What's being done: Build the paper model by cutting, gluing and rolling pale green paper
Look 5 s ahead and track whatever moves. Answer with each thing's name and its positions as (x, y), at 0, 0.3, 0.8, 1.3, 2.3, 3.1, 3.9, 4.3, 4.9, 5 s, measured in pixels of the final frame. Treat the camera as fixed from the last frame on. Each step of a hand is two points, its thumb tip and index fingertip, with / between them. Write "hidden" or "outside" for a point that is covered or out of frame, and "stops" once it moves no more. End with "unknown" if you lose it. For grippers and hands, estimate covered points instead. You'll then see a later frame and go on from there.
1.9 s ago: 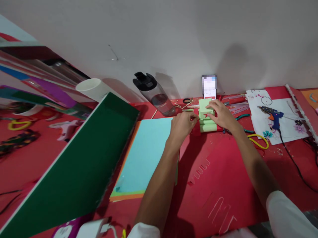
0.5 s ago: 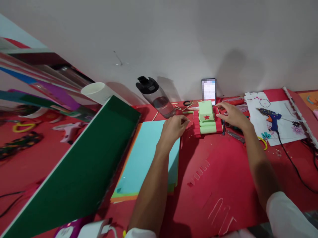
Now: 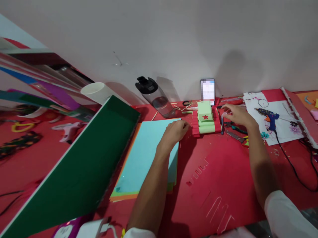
stack of colored paper with light blue top sheet: (145, 158) (145, 158) (145, 158) (145, 158) (145, 158) (145, 158) (145, 157) (147, 157) (138, 157) (138, 158)
left hand: (186, 127)/(187, 133) (188, 126)/(190, 129) (189, 127)/(189, 128) (185, 125)/(186, 128) (185, 124)/(186, 125) (183, 130)/(175, 124) (170, 133)/(173, 120) (178, 133)/(174, 126) (162, 132)/(164, 116) (163, 133)/(166, 117)

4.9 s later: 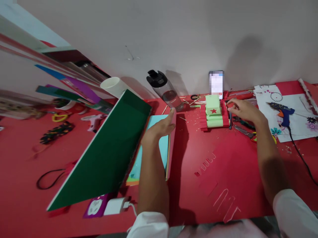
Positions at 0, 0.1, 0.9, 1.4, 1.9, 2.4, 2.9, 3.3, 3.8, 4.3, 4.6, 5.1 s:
left hand: (172, 125)/(173, 110) (173, 126)/(175, 111) (186, 118)/(186, 120) (190, 120)/(187, 122) (190, 119)/(188, 119) (189, 114)/(187, 114) (192, 121)/(192, 120) (192, 122)/(196, 121) (193, 120)/(196, 120) (188, 121)/(183, 114) (179, 122)/(179, 113) (180, 123)/(178, 115)

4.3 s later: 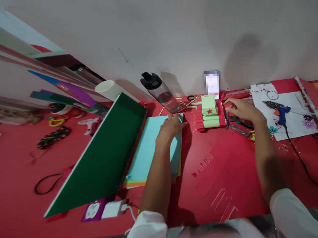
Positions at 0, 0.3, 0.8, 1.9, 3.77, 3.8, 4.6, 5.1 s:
left hand: (184, 122)/(180, 115) (175, 123)/(176, 114) (177, 124)/(175, 116) (177, 123)/(175, 110) (181, 127)/(177, 118) (181, 127)/(177, 118) (180, 132)/(179, 118) (179, 133)/(179, 116)
right hand: (226, 109)/(223, 106) (226, 109)/(223, 106) (225, 110)/(224, 110) (174, 150)/(175, 133) unknown

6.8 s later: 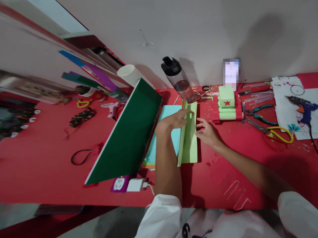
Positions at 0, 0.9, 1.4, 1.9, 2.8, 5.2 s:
pale green paper sheet: (190, 136) (189, 130) (190, 123) (192, 125) (222, 139) (239, 137)
right hand: (195, 133)/(195, 120) (190, 133)/(193, 119) (187, 134)/(192, 128) (192, 134)/(196, 137) (229, 124)/(239, 124) (250, 105)/(250, 103)

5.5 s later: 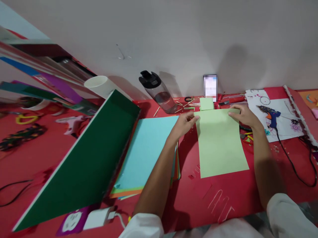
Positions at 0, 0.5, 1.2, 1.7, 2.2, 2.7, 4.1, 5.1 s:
right hand: (229, 113)/(229, 113) (229, 115)/(229, 113) (228, 115)/(228, 113) (223, 110)/(221, 106) (221, 108)/(219, 110) (222, 109)/(221, 111) stops

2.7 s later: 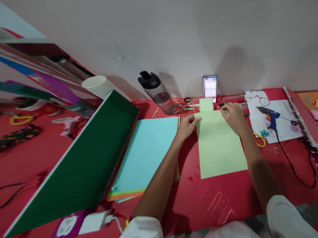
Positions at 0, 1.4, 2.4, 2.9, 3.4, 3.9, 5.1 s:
pale green paper sheet: (221, 143) (222, 144) (222, 145) (222, 146) (221, 147) (221, 147) (216, 162)
green and red paper tank model: (207, 106) (207, 106) (207, 106) (207, 106) (207, 106) (207, 106) (208, 115)
left hand: (201, 117)/(195, 124) (201, 119)/(196, 123) (201, 119)/(196, 125) (202, 119)/(196, 125) (201, 120)/(196, 125) (201, 121)/(196, 125) (200, 128)/(197, 130)
right hand: (222, 110)/(220, 112) (224, 110)/(222, 113) (222, 112)/(221, 113) (221, 112)/(220, 114) (226, 107)/(225, 108) (241, 115)/(237, 114) (222, 115)/(222, 114)

